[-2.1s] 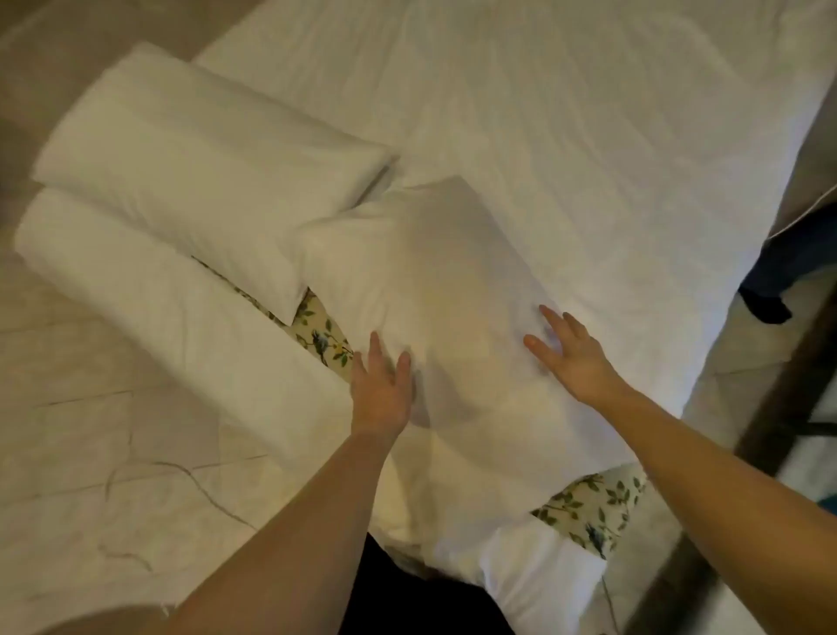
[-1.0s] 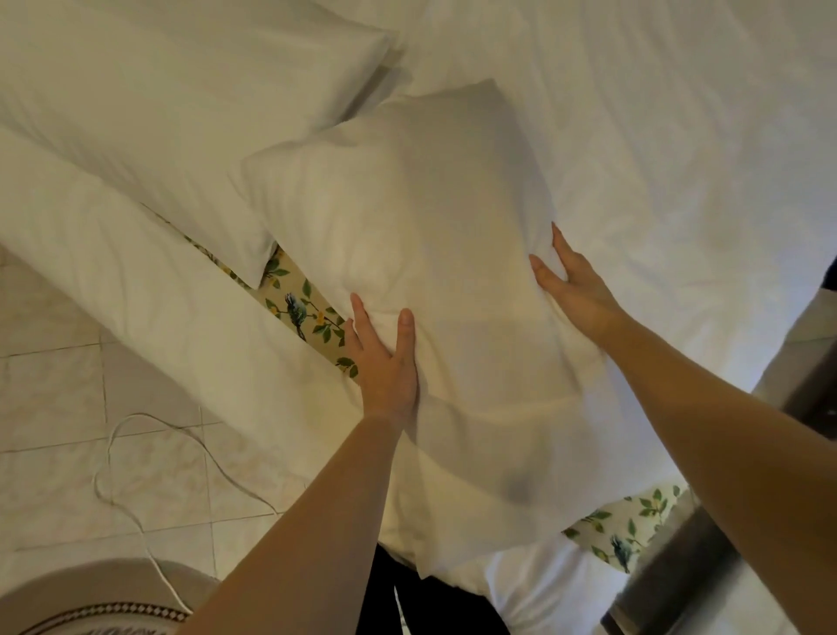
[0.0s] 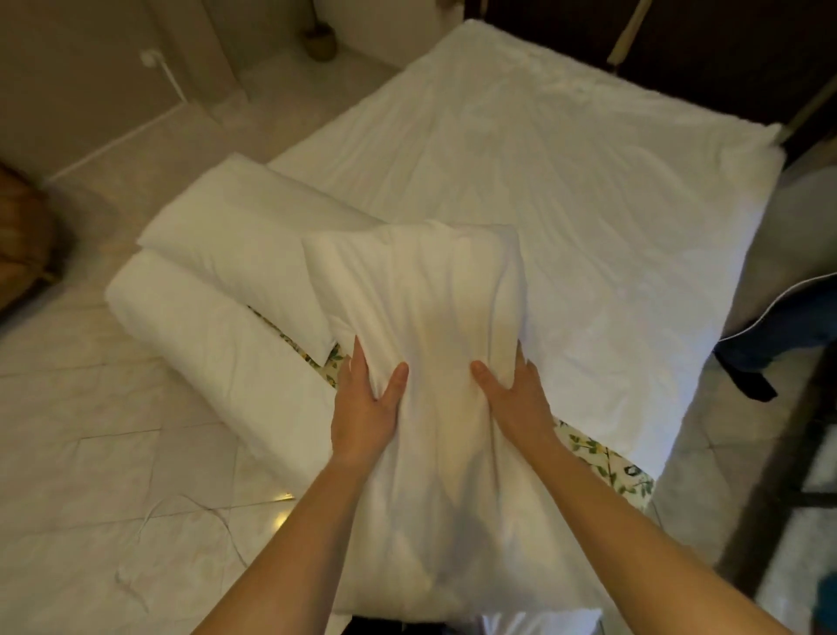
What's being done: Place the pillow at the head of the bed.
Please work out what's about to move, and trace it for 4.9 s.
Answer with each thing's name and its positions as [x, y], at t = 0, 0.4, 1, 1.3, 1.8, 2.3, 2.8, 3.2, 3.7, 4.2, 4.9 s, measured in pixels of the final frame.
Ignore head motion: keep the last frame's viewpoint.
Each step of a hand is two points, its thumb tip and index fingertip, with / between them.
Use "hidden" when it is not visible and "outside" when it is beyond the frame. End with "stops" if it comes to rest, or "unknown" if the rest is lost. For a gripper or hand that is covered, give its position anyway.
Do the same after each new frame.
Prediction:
white pillow: [438, 406] [401, 429] [169, 411] [22, 403] outside outside outside outside outside outside outside
left hand: [403, 361]/[361, 331] [352, 368]/[306, 329] [89, 345]/[57, 311] outside outside outside outside outside outside outside outside
right hand: [476, 359]/[509, 336] [437, 368]/[486, 332] [201, 330]/[271, 291] [48, 314]/[132, 270] outside/[41, 215] outside outside outside outside outside outside

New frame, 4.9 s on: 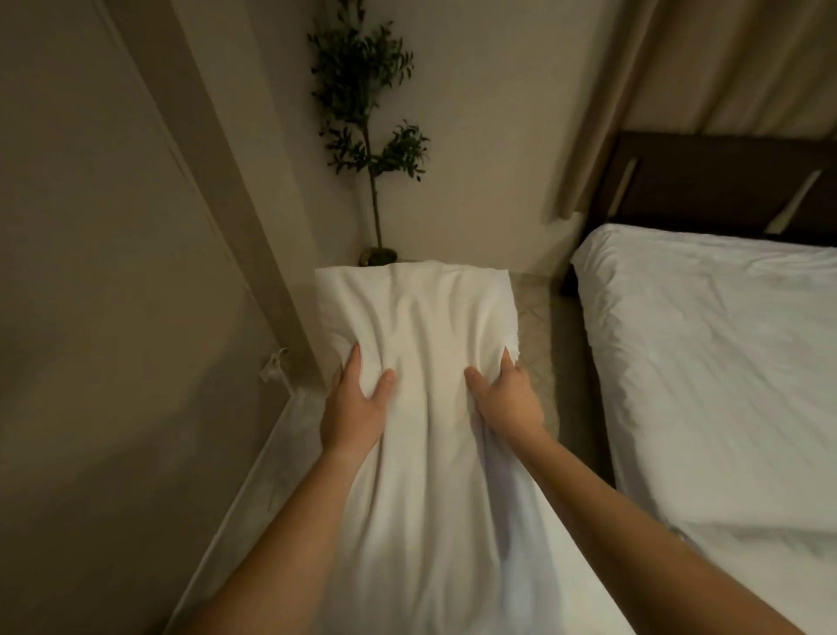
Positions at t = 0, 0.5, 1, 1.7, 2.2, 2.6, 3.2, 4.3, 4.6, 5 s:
white pillow: [432, 424] [471, 298] [499, 234] [570, 200] [634, 184] [674, 181] [717, 159] [816, 213] outside outside
left hand: [388, 372]/[356, 347] [444, 253]/[419, 242] [486, 196]/[473, 184] [569, 165]/[563, 155] [636, 151]/[631, 141] [680, 147]/[676, 139] [734, 130]/[734, 128] [830, 185]/[826, 180] outside outside
right hand: [470, 365]/[506, 345] [507, 256]/[536, 251] [536, 205]/[567, 207] [612, 179]/[642, 189] [679, 168]/[710, 178] [719, 166]/[747, 178] [762, 149]/[784, 162] outside outside outside

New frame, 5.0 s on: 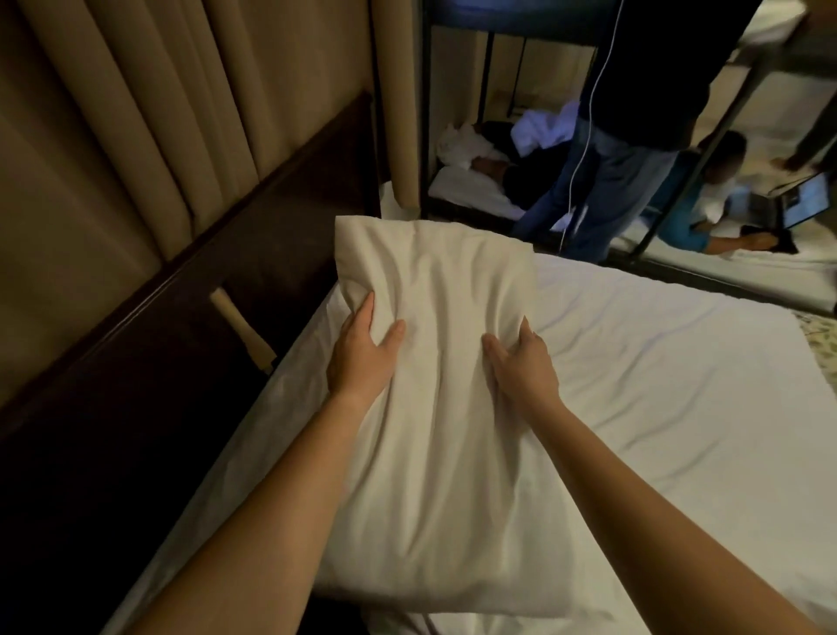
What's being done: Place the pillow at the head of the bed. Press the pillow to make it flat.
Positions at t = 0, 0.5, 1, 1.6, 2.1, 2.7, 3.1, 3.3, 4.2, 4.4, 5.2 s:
white pillow: [441, 393] [392, 320] [373, 304] [403, 284] [482, 281] [461, 260] [414, 257] [401, 256] [389, 268] [386, 260] [390, 277]
left hand: [399, 319]/[369, 291] [365, 252]/[352, 231] [358, 242]/[352, 224] [379, 226]/[367, 210] [455, 227]/[432, 213] [435, 209]/[416, 196] [395, 209]/[383, 199] [383, 212]/[373, 202] [364, 233]/[360, 219] [384, 223]/[382, 209] [371, 237]/[366, 223]
right hand: [488, 329]/[516, 317] [432, 273]/[458, 269] [409, 262]/[441, 264] [436, 244]/[458, 244] [515, 236]/[528, 234] [493, 216]/[506, 214] [445, 218]/[462, 218] [427, 219]/[443, 221] [418, 241]/[442, 238] [400, 223]/[418, 215] [410, 244]/[429, 239]

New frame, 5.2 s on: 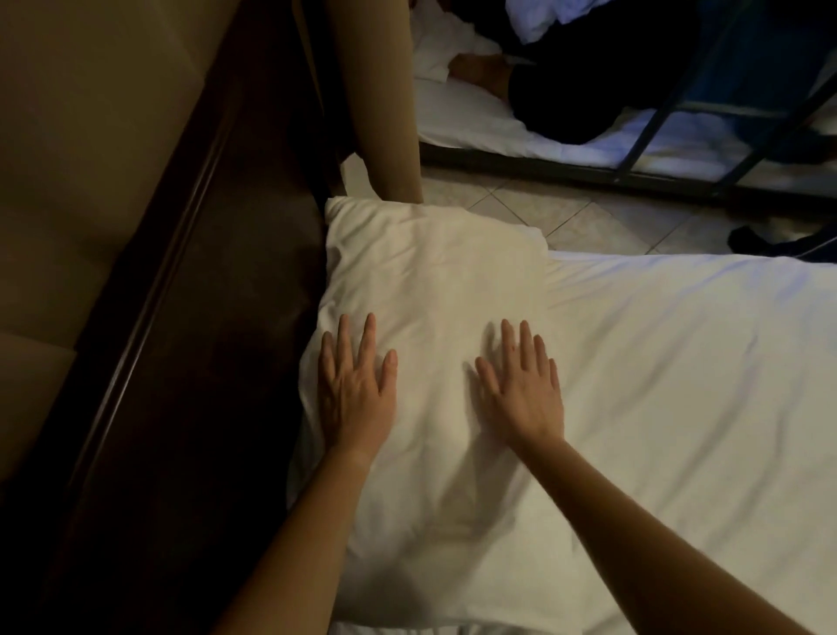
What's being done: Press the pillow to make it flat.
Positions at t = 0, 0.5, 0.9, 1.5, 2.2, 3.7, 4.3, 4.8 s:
left hand: [390, 356]/[368, 319] [398, 399]/[385, 360] [377, 404]/[365, 370] [387, 477]/[376, 433] [393, 473]/[383, 434] outside/[668, 631] outside outside
right hand: [483, 358]/[508, 322] [459, 410]/[477, 369] [495, 419]/[515, 384] [443, 490]/[464, 440] [478, 482]/[502, 435] outside/[802, 601] outside outside

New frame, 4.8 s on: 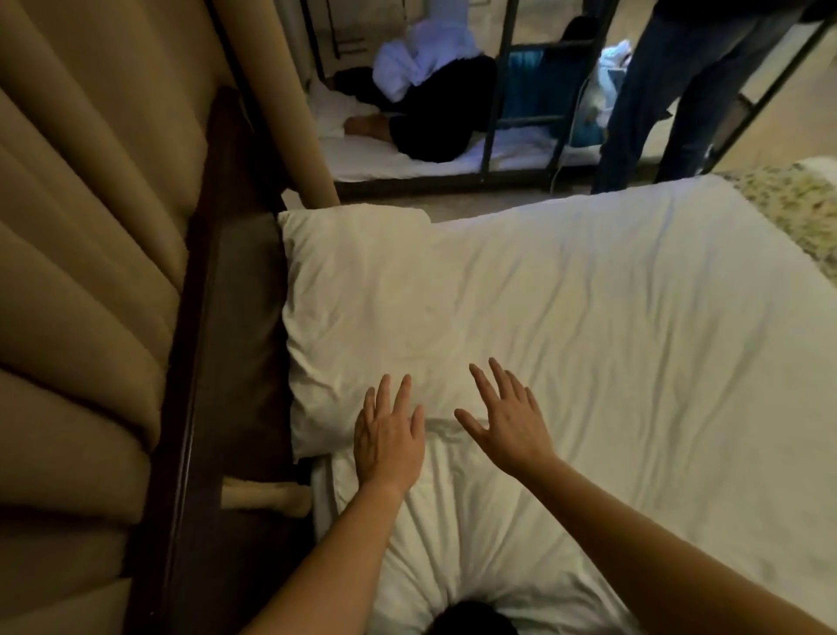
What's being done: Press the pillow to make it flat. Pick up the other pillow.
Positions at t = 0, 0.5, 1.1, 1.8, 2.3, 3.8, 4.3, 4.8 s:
left hand: [419, 405]/[405, 375] [478, 403]/[468, 371] [596, 433]/[575, 397] [672, 511]/[628, 476] outside/[648, 585] outside outside outside
right hand: [456, 406]/[475, 360] [520, 420]/[542, 375] [648, 442]/[656, 392] [722, 491]/[701, 432] [734, 619]/[711, 527] outside outside outside

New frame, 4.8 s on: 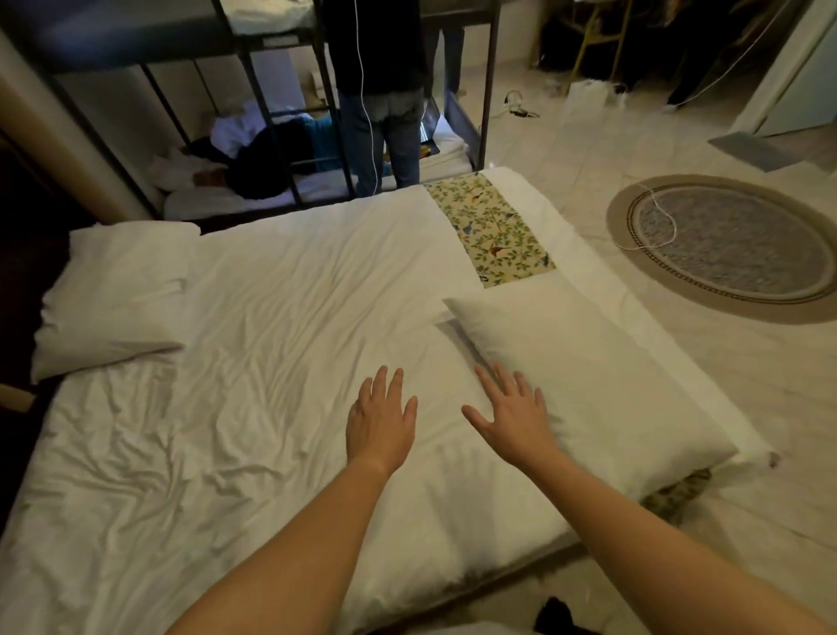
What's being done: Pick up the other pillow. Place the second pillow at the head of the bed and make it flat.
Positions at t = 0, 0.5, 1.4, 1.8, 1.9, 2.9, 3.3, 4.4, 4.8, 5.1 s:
white pillow: [588, 377] [588, 377] [588, 377] [588, 377] [588, 377] [588, 377] [569, 367] [605, 326] [588, 346] [548, 374]
left hand: [412, 397]/[398, 369] [529, 376]/[506, 354] [591, 341]/[563, 327] [595, 350]/[566, 338] [591, 352]/[563, 341] [533, 344]/[503, 343] [532, 342]/[499, 344] [580, 297]/[539, 292] [558, 320]/[511, 319] [505, 347]/[455, 346]
right hand: [464, 403]/[480, 361] [586, 366]/[589, 331] [651, 326]/[644, 298] [651, 329]/[643, 305] [648, 331]/[641, 306] [594, 311]/[593, 301] [594, 306]/[591, 300] [626, 272]/[622, 244] [606, 283]/[597, 252] [560, 305]/[557, 268]

